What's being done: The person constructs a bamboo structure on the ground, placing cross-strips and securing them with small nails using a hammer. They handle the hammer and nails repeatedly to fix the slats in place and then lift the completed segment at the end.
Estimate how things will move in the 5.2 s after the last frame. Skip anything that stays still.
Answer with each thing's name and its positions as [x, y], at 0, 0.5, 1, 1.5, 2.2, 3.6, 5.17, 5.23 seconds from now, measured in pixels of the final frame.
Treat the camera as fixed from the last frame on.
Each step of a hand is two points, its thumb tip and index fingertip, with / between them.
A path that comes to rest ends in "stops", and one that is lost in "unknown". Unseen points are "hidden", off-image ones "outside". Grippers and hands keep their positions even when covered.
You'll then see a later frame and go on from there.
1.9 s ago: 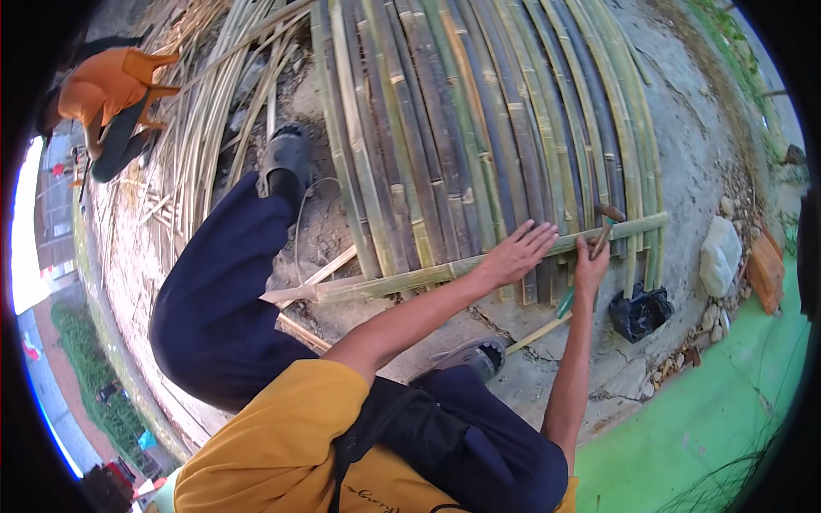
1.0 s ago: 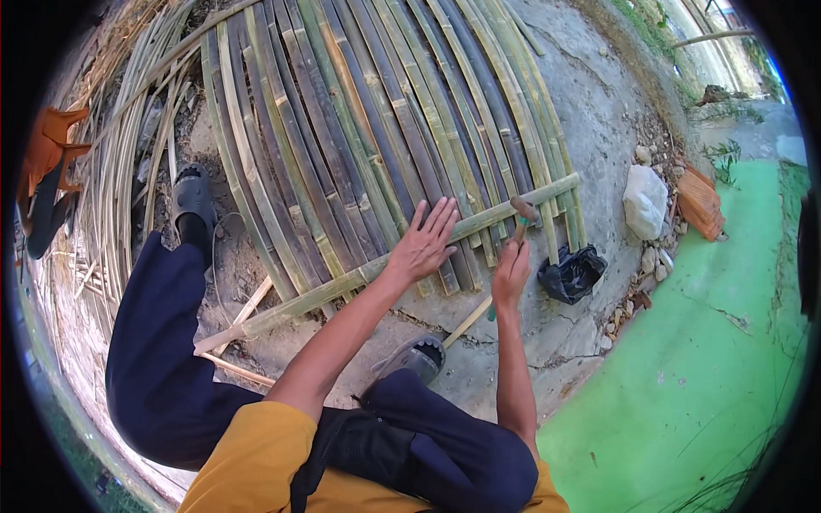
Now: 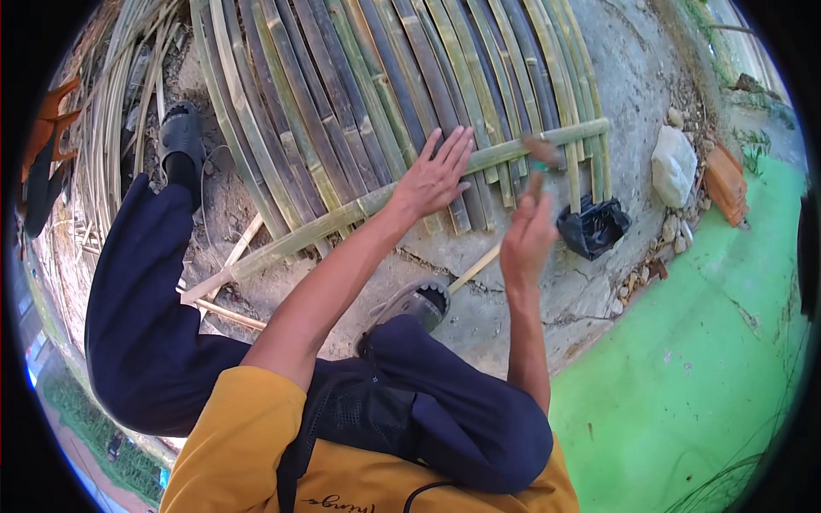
hammer with teal grip: [535, 182] [588, 210] [538, 200] [519, 194] [514, 192] [519, 245] [499, 189] [507, 188]
bamboo slat panel: [391, 71] [391, 71] [391, 71] [391, 71] [391, 71] [391, 71] [417, 29] [430, 34]
right hand: [523, 196]/[524, 201] [550, 203]/[550, 199] [528, 199]/[528, 200] [512, 195]/[518, 197] [519, 198]/[521, 196] [521, 239]/[513, 241] [487, 181]/[487, 190] [491, 175]/[494, 185]

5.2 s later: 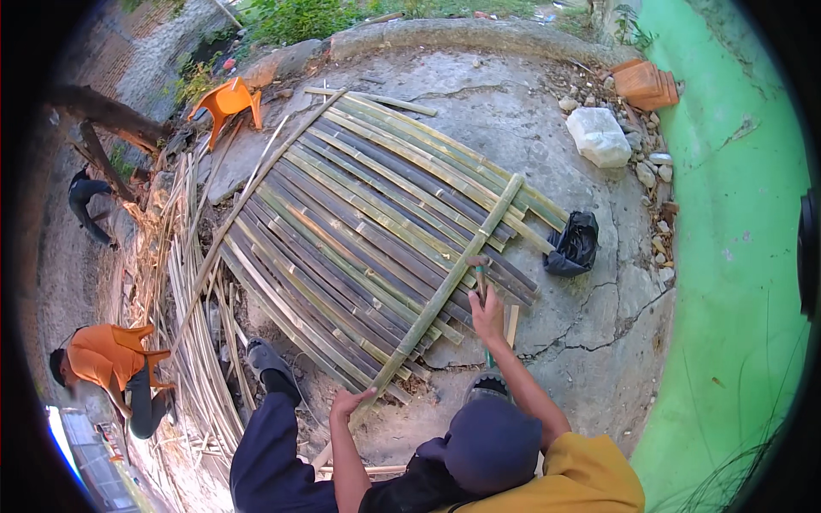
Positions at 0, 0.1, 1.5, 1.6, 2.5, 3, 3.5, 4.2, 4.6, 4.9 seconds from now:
hammer with teal grip: [482, 289] [489, 283] [469, 281] [471, 278] [549, 354] stops
left hand: [372, 387]/[357, 388] [378, 388]/[364, 383] [375, 384]/[361, 387] [373, 384]/[360, 386] [354, 384]/[354, 404] [343, 387]/[343, 408] [340, 390]/[340, 411] [343, 388]/[344, 407] stops
right hand: [472, 290]/[480, 295] [474, 284]/[482, 288] [473, 280]/[470, 267] [472, 279]/[470, 267] [542, 351]/[548, 344] [504, 310]/[487, 296] [483, 287]/[470, 279] [485, 279]/[472, 269] [480, 278]/[465, 269] [487, 279]/[470, 271]

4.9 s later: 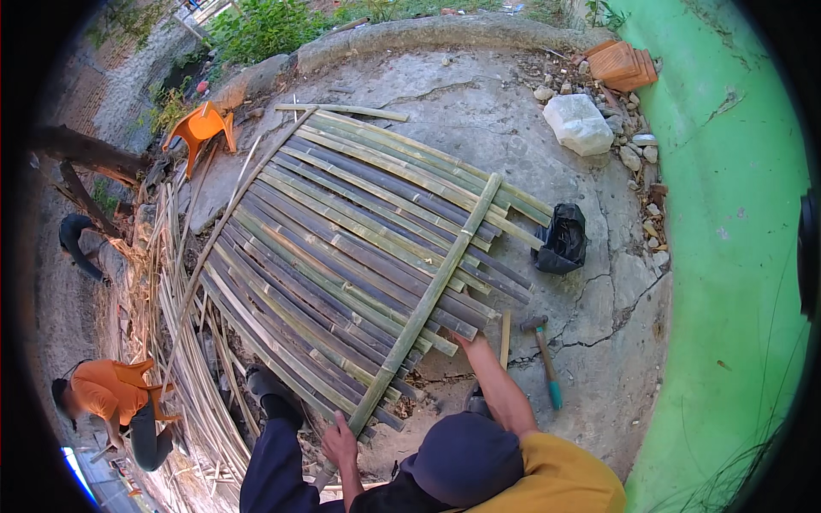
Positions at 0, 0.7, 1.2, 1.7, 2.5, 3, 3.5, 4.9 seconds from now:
bamboo slat panel: [355, 248] [356, 247] [360, 246] [360, 247] [370, 241] [363, 242] [358, 245] [327, 258]
left hand: [337, 409]/[342, 429] [337, 408]/[341, 428] [339, 408]/[342, 427] [340, 407]/[343, 424] [341, 404]/[345, 421] [341, 405]/[347, 420] [339, 406]/[344, 426] [373, 391]/[382, 408]
right hand: [470, 285]/[451, 279] [469, 284]/[451, 279] [469, 283]/[448, 279] [468, 278]/[447, 275] [467, 271]/[451, 269] [468, 276]/[453, 271] [465, 280]/[452, 275] [557, 221]/[557, 214]

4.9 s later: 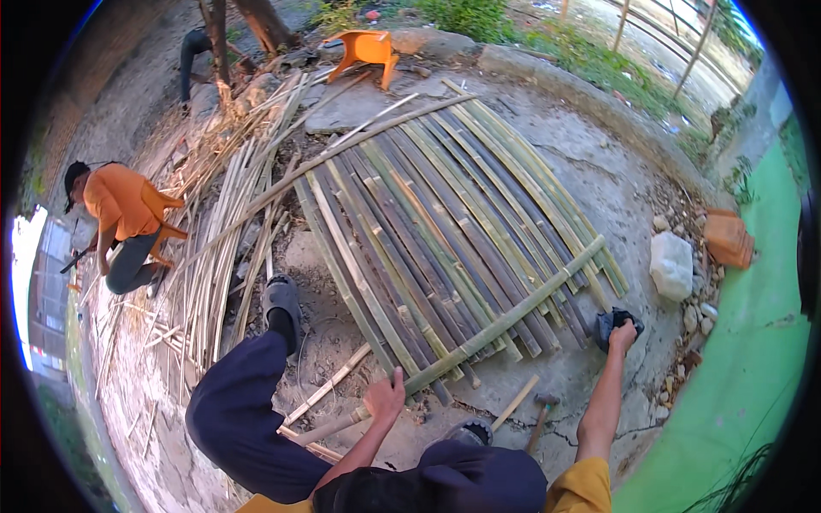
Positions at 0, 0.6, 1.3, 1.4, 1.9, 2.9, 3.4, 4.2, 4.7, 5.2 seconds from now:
left hand: [400, 365]/[390, 384] [419, 377]/[409, 379] [411, 372]/[406, 387] [417, 373]/[413, 389] [443, 392]/[428, 388] [436, 383]/[421, 378] [437, 379]/[431, 372] [457, 384]/[447, 367] [452, 382]/[450, 369] [453, 377]/[452, 371]
right hand: [621, 325]/[623, 320] [629, 321]/[632, 323] [604, 304]/[604, 289] [595, 303]/[593, 286] [537, 418]/[540, 405] [452, 376]/[457, 375] [450, 375]/[453, 373] [459, 377]/[463, 377] stops

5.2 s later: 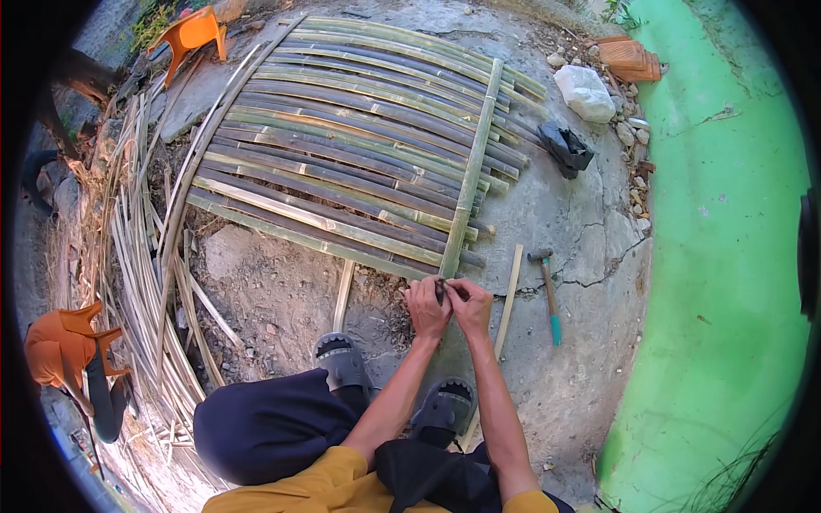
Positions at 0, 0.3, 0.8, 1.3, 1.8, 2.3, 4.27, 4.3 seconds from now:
bamboo slat panel: [359, 135] [360, 133] [359, 134] [354, 137] [353, 135] [359, 134] [357, 178] [357, 178]
right hand: [448, 284]/[451, 279] [445, 282]/[447, 277] [444, 286]/[448, 278] [447, 282]/[448, 278] [447, 281]/[448, 276] [447, 280]/[449, 274] [544, 272]/[552, 268] [547, 271]/[555, 268]

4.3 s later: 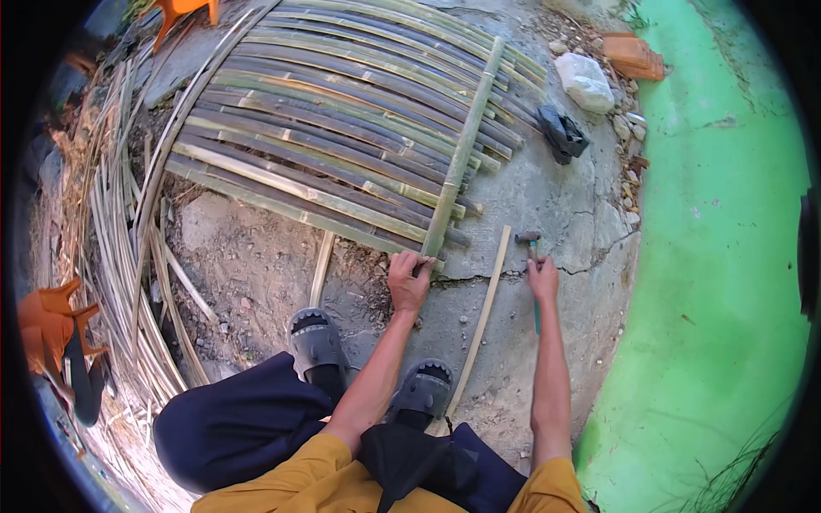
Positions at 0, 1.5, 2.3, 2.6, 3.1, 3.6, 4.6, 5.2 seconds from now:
hammer with teal grip: [534, 268] [452, 288] [442, 286] [439, 287] [458, 296] [455, 287] [461, 297] [441, 287]
left hand: [433, 256]/[423, 260] [430, 257]/[422, 260] [427, 256]/[420, 259] [429, 256]/[419, 261] [429, 255]/[421, 259] [435, 258]/[420, 254] [425, 272]/[407, 273] [423, 272]/[407, 274]
right hand: [530, 256]/[539, 254] [450, 290]/[450, 282] [442, 288]/[444, 283] [440, 291]/[444, 282] [449, 290]/[453, 285] [452, 289]/[455, 284] [449, 288]/[453, 282] [442, 289]/[446, 281]

